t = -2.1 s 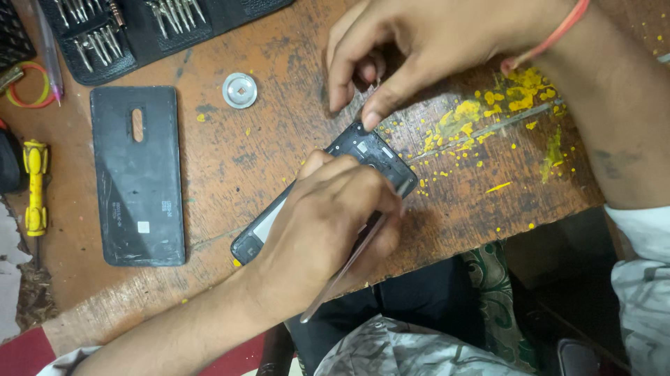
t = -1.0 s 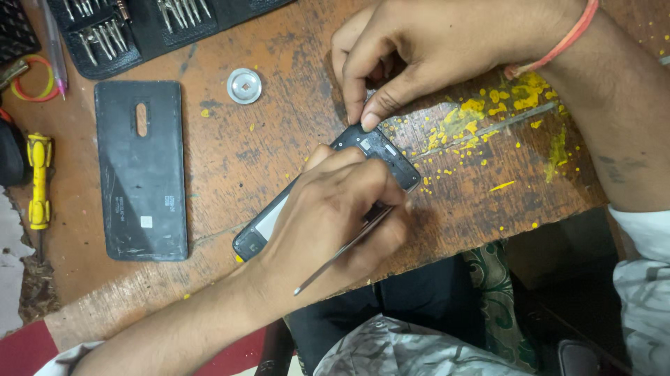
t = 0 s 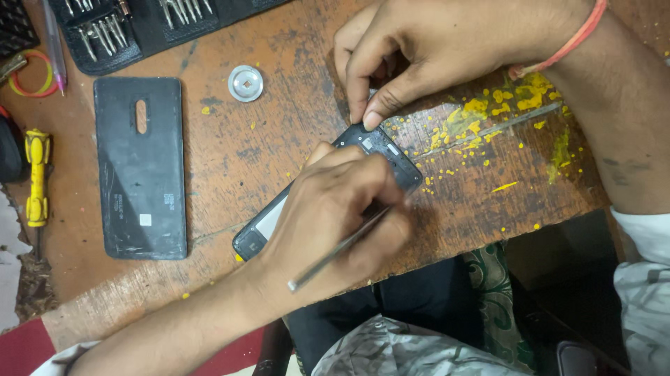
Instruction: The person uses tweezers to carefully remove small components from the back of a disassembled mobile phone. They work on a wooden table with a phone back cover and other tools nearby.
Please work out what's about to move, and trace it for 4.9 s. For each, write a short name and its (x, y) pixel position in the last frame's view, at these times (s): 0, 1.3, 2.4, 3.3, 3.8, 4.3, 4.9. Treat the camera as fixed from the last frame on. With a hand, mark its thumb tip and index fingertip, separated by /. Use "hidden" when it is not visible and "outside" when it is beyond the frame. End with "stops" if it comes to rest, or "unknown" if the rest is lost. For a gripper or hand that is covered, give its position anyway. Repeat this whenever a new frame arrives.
metal tweezers: (351, 240) (337, 241) (325, 240) (344, 238) (348, 239) (342, 232) (333, 229)
left hand: (401, 219)/(390, 210) (384, 225)/(369, 223) (371, 224)/(358, 221) (389, 217)/(379, 204) (391, 221)/(384, 205) (382, 197)/(381, 188) (370, 195)/(364, 184)

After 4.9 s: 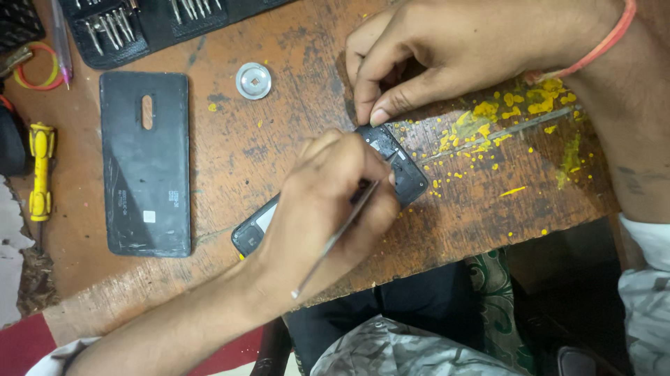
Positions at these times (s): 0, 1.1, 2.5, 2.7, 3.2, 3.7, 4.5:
left hand: (382, 193)/(378, 182) (378, 200)/(368, 183) (381, 199)/(371, 178) (383, 191)/(373, 179) (386, 205)/(379, 185) (384, 199)/(377, 176) (382, 207)/(378, 185)

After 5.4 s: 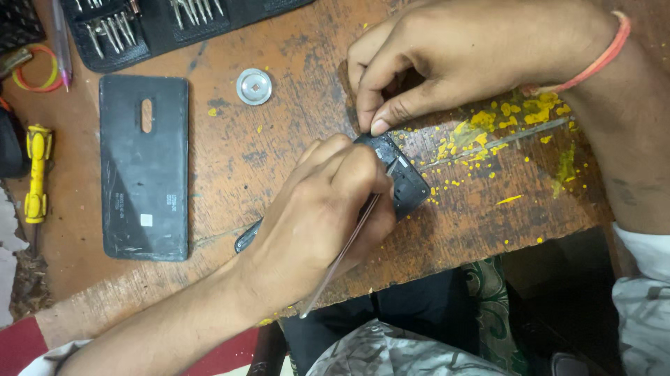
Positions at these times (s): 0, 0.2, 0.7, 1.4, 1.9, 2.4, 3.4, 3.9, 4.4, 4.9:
metal tweezers: (351, 238) (353, 232) (353, 234) (351, 233) (351, 236) (345, 231) (336, 227) (335, 224) (339, 228) (325, 225)
left hand: (380, 213)/(375, 198) (377, 204)/(375, 181) (384, 206)/(376, 189) (381, 202)/(374, 177) (383, 205)/(375, 187) (382, 194)/(377, 177) (377, 197)/(368, 179) (377, 196)/(368, 178) (375, 204)/(366, 186) (361, 200)/(348, 175)
right hand: (382, 136)/(370, 132) (383, 136)/(370, 134) (385, 135)/(372, 134) (383, 135)/(372, 132) (387, 138)/(375, 137) (384, 139)/(372, 138) (384, 136)/(377, 136) (383, 139)/(375, 136) (391, 118)/(368, 110) (580, 97)/(584, 62)

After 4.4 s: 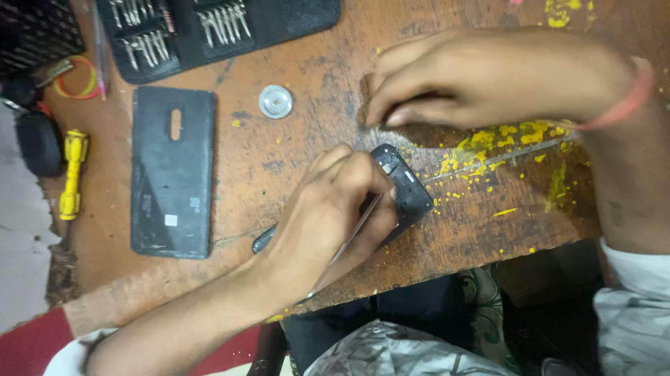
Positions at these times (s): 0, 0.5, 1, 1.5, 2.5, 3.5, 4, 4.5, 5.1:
metal tweezers: (353, 232) (341, 229) (344, 227) (343, 230) (351, 227) (353, 229) (343, 223) (351, 227) (347, 228)
left hand: (385, 211)/(378, 195) (372, 207)/(363, 186) (376, 205)/(365, 191) (379, 201)/(361, 188) (380, 203)/(373, 182) (376, 210)/(367, 189) (377, 197)/(361, 178) (378, 208)/(369, 186) (379, 204)/(364, 184)
right hand: (401, 133)/(380, 125) (574, 117)/(579, 84) (608, 153)/(622, 116) (590, 181)/(612, 142) (386, 271)/(407, 199) (411, 181)/(415, 165) (412, 181)/(416, 169) (412, 183)/(415, 167) (416, 177)/(418, 165)

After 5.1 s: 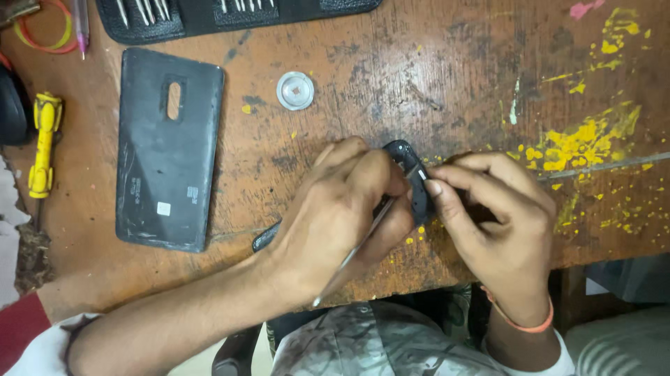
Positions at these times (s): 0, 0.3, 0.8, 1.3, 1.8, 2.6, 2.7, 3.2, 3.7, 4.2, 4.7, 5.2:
metal tweezers: (365, 236) (365, 237) (362, 240) (368, 240) (362, 236) (353, 220) (357, 224) (357, 233) (362, 235) stops
opened black mobile phone: (347, 222) (345, 219) (341, 215) (341, 214) (340, 213) (336, 211) (336, 212) (339, 214) stops
left hand: (400, 214)/(392, 195) (399, 217)/(391, 204) (391, 219)/(385, 199) (400, 213)/(390, 205) (385, 221)/(381, 194) (391, 196)/(376, 186) (395, 199)/(377, 189) (395, 207)/(383, 191) (390, 217)/(383, 195) (390, 215)/(382, 195) (397, 208)/(384, 194) (391, 210)/(382, 190)
right hand: (437, 181)/(442, 170) (433, 181)/(439, 168) (431, 180)/(436, 168) (430, 178)/(433, 164) (427, 179)/(433, 166) (423, 180)/(426, 166) (424, 179)/(430, 165) (426, 181)/(431, 166) (430, 180)/(433, 165) stops

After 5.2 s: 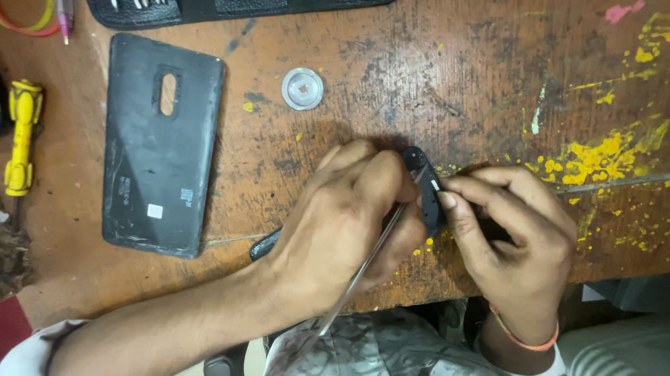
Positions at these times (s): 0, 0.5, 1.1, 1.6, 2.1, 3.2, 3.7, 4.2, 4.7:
metal tweezers: (374, 250) (377, 248) (378, 249) (378, 244) (381, 247) (368, 234) (373, 244) (354, 239) (338, 237)
opened black mobile phone: (352, 230) (353, 231) (355, 232) (354, 229) (353, 232) (359, 265) (366, 219) (353, 219) (344, 206)
left hand: (404, 223)/(398, 203) (418, 212)/(407, 198) (416, 218)/(407, 200) (418, 211)/(404, 193) (414, 214)/(403, 198) (418, 276)/(363, 224) (389, 252)/(382, 229) (365, 263)/(377, 230) (418, 212)/(417, 205)
right hand: (449, 190)/(458, 174) (441, 189)/(458, 164) (469, 161)/(479, 153) (430, 192)/(452, 163) (429, 192)/(455, 167) (458, 129)/(438, 107) (453, 139)/(440, 122) (455, 156)/(443, 139) (464, 157)/(444, 146)

